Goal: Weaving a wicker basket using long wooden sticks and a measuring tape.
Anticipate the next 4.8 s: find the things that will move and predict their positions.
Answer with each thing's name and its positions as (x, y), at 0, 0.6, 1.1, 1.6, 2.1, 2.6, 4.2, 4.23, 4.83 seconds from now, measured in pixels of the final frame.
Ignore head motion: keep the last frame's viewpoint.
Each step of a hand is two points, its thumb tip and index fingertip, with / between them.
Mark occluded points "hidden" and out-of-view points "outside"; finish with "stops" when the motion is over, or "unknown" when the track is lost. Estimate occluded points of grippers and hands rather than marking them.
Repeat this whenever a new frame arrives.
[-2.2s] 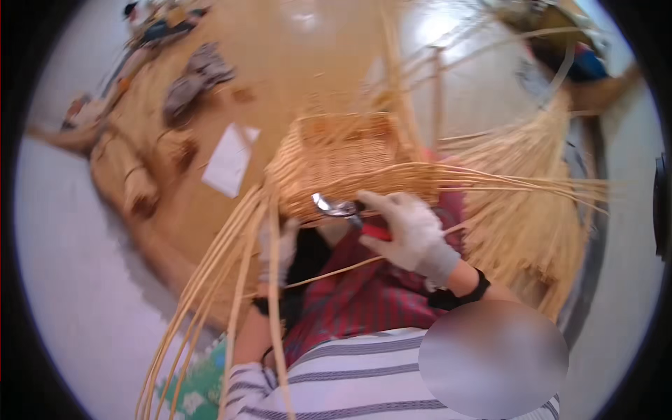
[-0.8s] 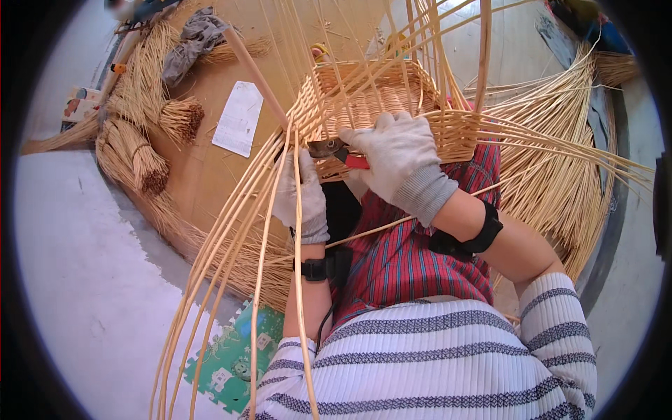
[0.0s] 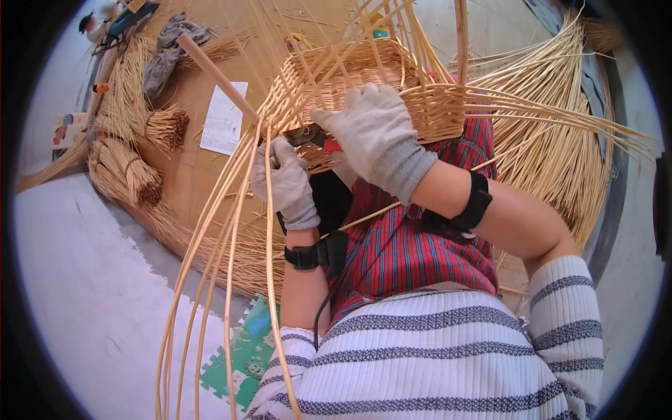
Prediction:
rectangular wicker basket: (362, 103) (358, 98) (354, 89) (345, 97) (344, 90) (344, 90) (344, 90) (344, 90) (333, 90)
red-handled pruning shears: (317, 139) (321, 143) (326, 151) (499, 193) (504, 179) (507, 167) stops
single long wicker strand: (378, 213) (378, 213) (378, 213) (378, 213) (448, 186) (479, 208) (469, 24) (465, 30) (425, 73)
left hand: (279, 139)/(286, 143) (267, 171)/(272, 167) (285, 163)/(267, 154) (280, 171)/(260, 148) (326, 196)/(301, 171) (371, 210)/(376, 201) (330, 179)/(306, 133) (326, 175)/(307, 134) (258, 166)/(266, 164)
right hand: (342, 132)/(325, 112) (353, 149)/(345, 118) (341, 158)/(352, 141) (487, 196)/(498, 181) (500, 164)/(503, 161) (387, 218)/(367, 193) outside/(468, 0) outside/(467, 5) (413, 66)/(418, 70)

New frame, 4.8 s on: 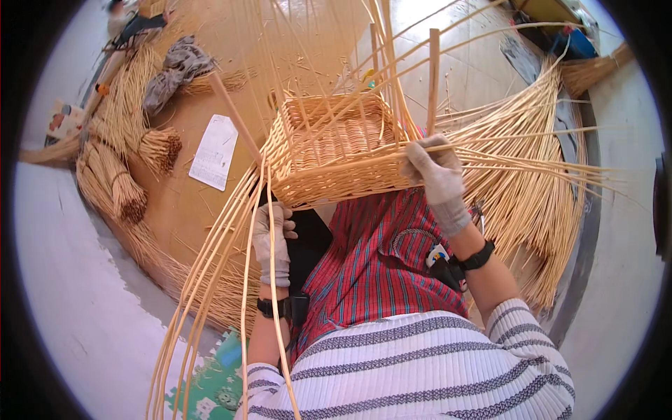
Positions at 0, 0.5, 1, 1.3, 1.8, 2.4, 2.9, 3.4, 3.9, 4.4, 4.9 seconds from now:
rectangular wicker basket: (341, 150) (336, 147) (338, 143) (341, 139) (347, 136) (344, 140) (345, 143) (344, 140) (340, 144) (343, 146) (335, 146)
single long wicker strand: (420, 153) (408, 154) (399, 146) (374, 155) (261, 83) (404, 148) (363, 103) (321, 63) (435, 122) (427, 144) (454, 142)
left hand: (277, 207)/(282, 206) (313, 207)/(304, 188) (305, 177)/(285, 164) (306, 163)/(304, 156) (310, 168)/(307, 165) (302, 170)/(284, 152) (310, 156)/(310, 166) (310, 153)/(309, 161) (306, 164)/(294, 149) (312, 152)/(318, 155) (348, 137)/(345, 145)
right hand: (411, 144)/(413, 147) (385, 150)/(391, 152) (385, 138)/(379, 154) (342, 140)/(339, 149) (235, 65)/(244, 62) (383, 143)/(383, 144) (284, 96)/(273, 82) (304, 68)/(307, 42) (408, 135)/(392, 133) (410, 138)/(402, 141) (357, 98)/(352, 73)

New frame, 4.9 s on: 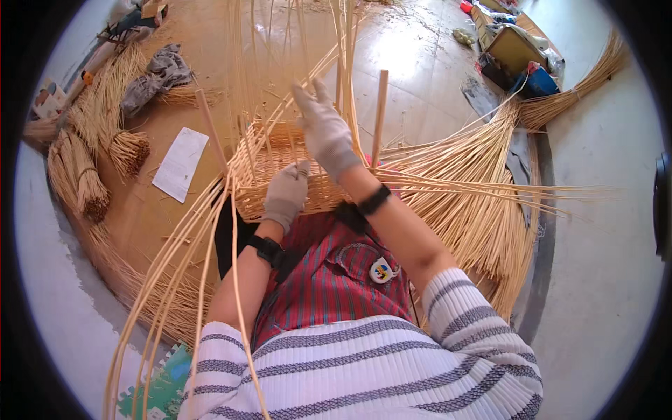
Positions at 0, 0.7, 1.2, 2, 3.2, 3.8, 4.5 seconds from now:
single long wicker strand: (399, 170) (431, 170) hidden hidden hidden hidden hidden
left hand: (307, 161)/(304, 169) (333, 149)/(322, 147) (357, 160)/(352, 161) (219, 220)/(209, 207) (260, 183)/(239, 157) (251, 178)/(233, 154) (263, 194)/(242, 167)
right hand: (318, 127)/(317, 105) (430, 159)/(430, 157) (382, 152)/(383, 144) (226, 332)/(222, 310) (301, 150)/(298, 141) (319, 163)/(318, 157) (322, 162)/(318, 159)

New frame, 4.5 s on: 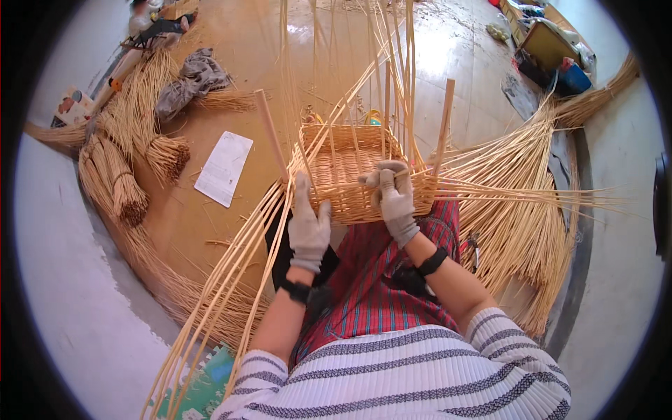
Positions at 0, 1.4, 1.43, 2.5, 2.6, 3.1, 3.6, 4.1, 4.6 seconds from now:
left hand: (322, 205)/(300, 179) (344, 176)/(348, 187) (346, 178)/(348, 188) (390, 168)/(387, 174) (393, 168)/(391, 173) (351, 208)/(342, 191) (296, 222)/(281, 201) (299, 219)/(286, 207) (307, 214)/(303, 202)
right hand: (384, 173)/(379, 170) (344, 95)/(346, 51) (361, 108)/(366, 69) (443, 131)/(450, 106) (460, 170)/(464, 155) (429, 190)/(419, 201) (300, 137)/(333, 132) (259, 102)/(281, 70) (383, 173)/(363, 187)

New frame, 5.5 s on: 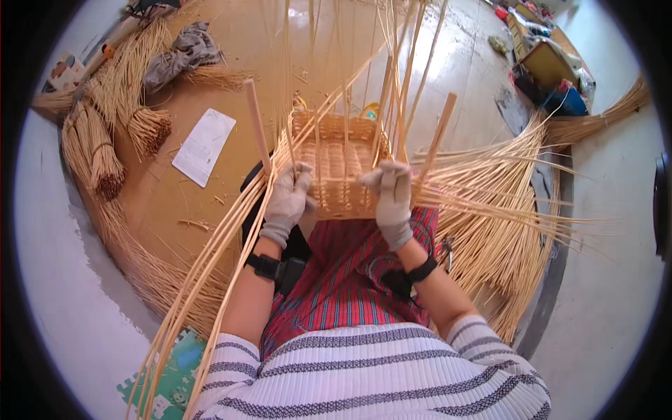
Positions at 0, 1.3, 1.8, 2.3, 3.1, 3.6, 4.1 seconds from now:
rectangular wicker basket: (341, 168) (341, 169) (352, 168) (346, 169) (345, 162) (363, 125) (368, 137)
left hand: (311, 171)/(309, 176) (398, 165)/(387, 163) (395, 178)/(388, 155) (375, 182)/(389, 155) (342, 186)/(349, 187) (267, 68)/(296, 76) (271, 92)/(297, 91)
right hand: (386, 175)/(381, 167) (442, 120)/(451, 95) (471, 150)/(468, 143) (373, 211)/(372, 176) (405, 158)/(418, 157) (424, 75)/(433, 87) (431, 88)/(435, 87)

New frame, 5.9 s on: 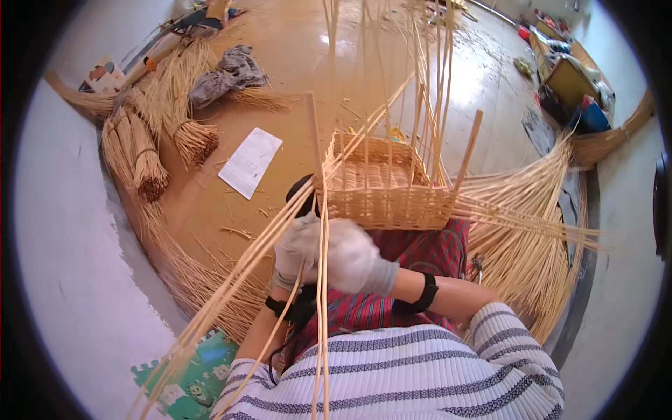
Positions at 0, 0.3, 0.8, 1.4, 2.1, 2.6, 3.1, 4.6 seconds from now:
left hand: (317, 227)/(314, 219) (332, 212)/(305, 167) (304, 213)/(298, 194) (343, 191)/(326, 170) (323, 198)/(312, 185) (367, 183)/(363, 194) (374, 174)/(361, 182) (402, 188)/(400, 183)
right hand: (299, 265)/(299, 250) (305, 312)/(315, 299) (423, 164)/(403, 182) (389, 198)/(382, 188) (414, 186)/(410, 186) (390, 162)/(392, 143) (427, 190)/(424, 189) (425, 195)/(423, 191)

